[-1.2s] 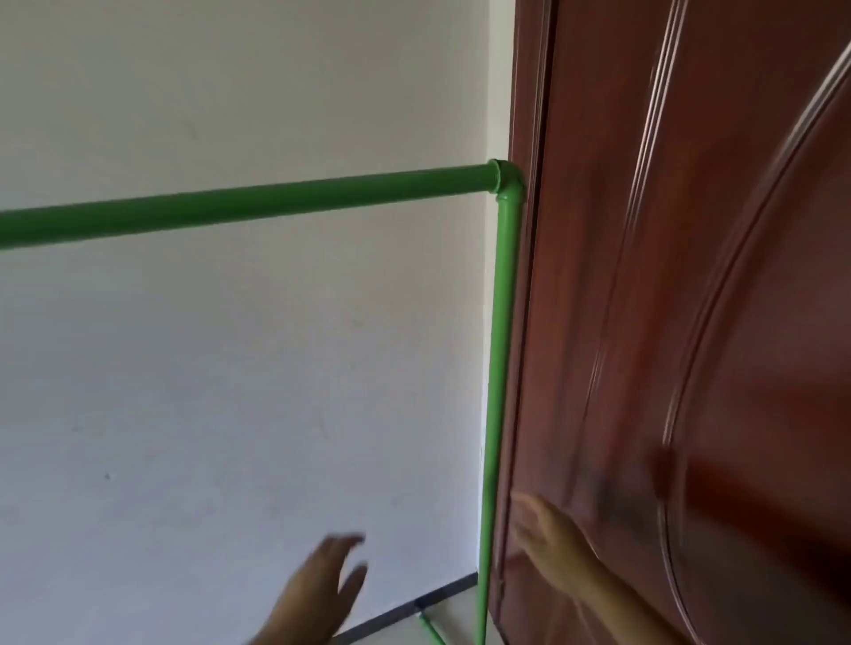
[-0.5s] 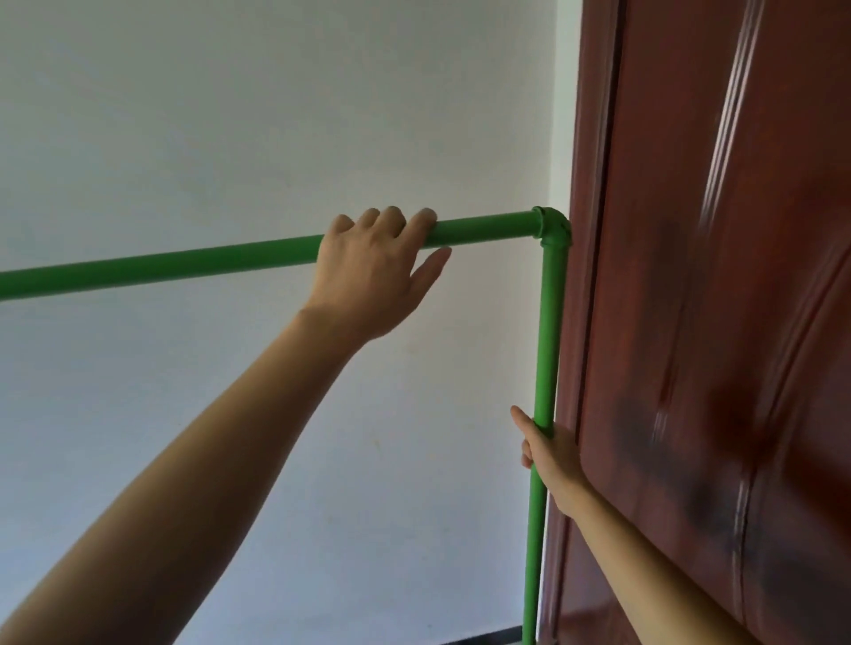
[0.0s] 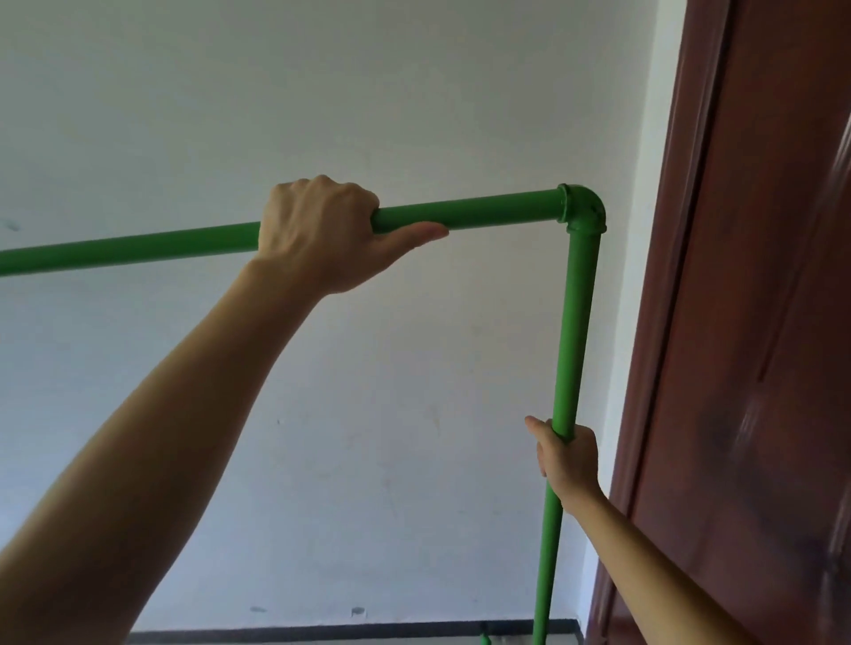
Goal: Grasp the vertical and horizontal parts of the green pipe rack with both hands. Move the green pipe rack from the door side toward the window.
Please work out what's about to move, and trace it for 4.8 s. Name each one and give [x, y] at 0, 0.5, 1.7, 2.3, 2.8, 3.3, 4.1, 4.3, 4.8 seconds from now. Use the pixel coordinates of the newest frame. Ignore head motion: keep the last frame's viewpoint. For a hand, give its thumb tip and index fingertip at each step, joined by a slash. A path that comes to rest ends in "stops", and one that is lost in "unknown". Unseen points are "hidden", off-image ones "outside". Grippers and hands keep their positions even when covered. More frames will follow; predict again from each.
green pipe rack: [585, 231] [390, 250] outside outside outside outside outside outside outside
left hand: [441, 228]/[359, 245] [201, 263]/[117, 282] outside outside outside outside outside outside outside
right hand: [528, 422]/[549, 458] [375, 454]/[401, 469] [11, 478]/[47, 487] outside outside outside outside outside outside

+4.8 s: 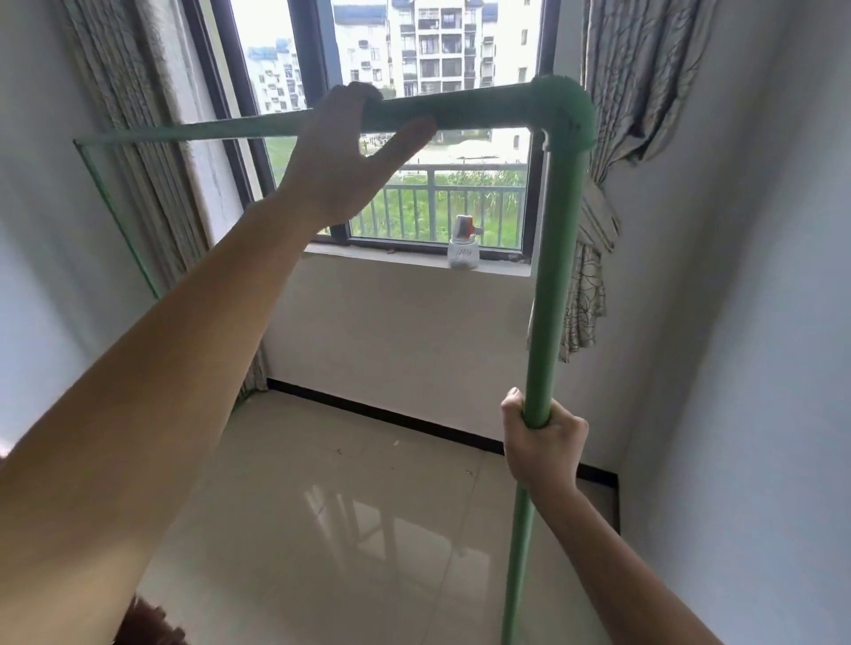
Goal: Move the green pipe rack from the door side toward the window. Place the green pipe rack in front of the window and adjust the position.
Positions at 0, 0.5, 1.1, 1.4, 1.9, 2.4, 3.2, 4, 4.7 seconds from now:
green pipe rack: [569, 152] [530, 118] [580, 132] [582, 143] [550, 141] [564, 141] [571, 142] [558, 147] [570, 137]
left hand: [420, 122]/[387, 120] [423, 105]/[396, 111] [509, 121]/[483, 120] [516, 129]/[493, 125] [489, 129]/[468, 128] [496, 129]/[481, 125] [472, 121]/[450, 124] [474, 113]/[445, 107] [571, 143]/[544, 118]
right hand: [515, 394]/[530, 439] [496, 299]/[503, 323] [551, 252]/[553, 274] [556, 246]/[559, 268] [530, 234]/[529, 251] [530, 256]/[538, 263] [539, 245]/[549, 263] [531, 246]/[539, 255] [536, 254]/[544, 269]

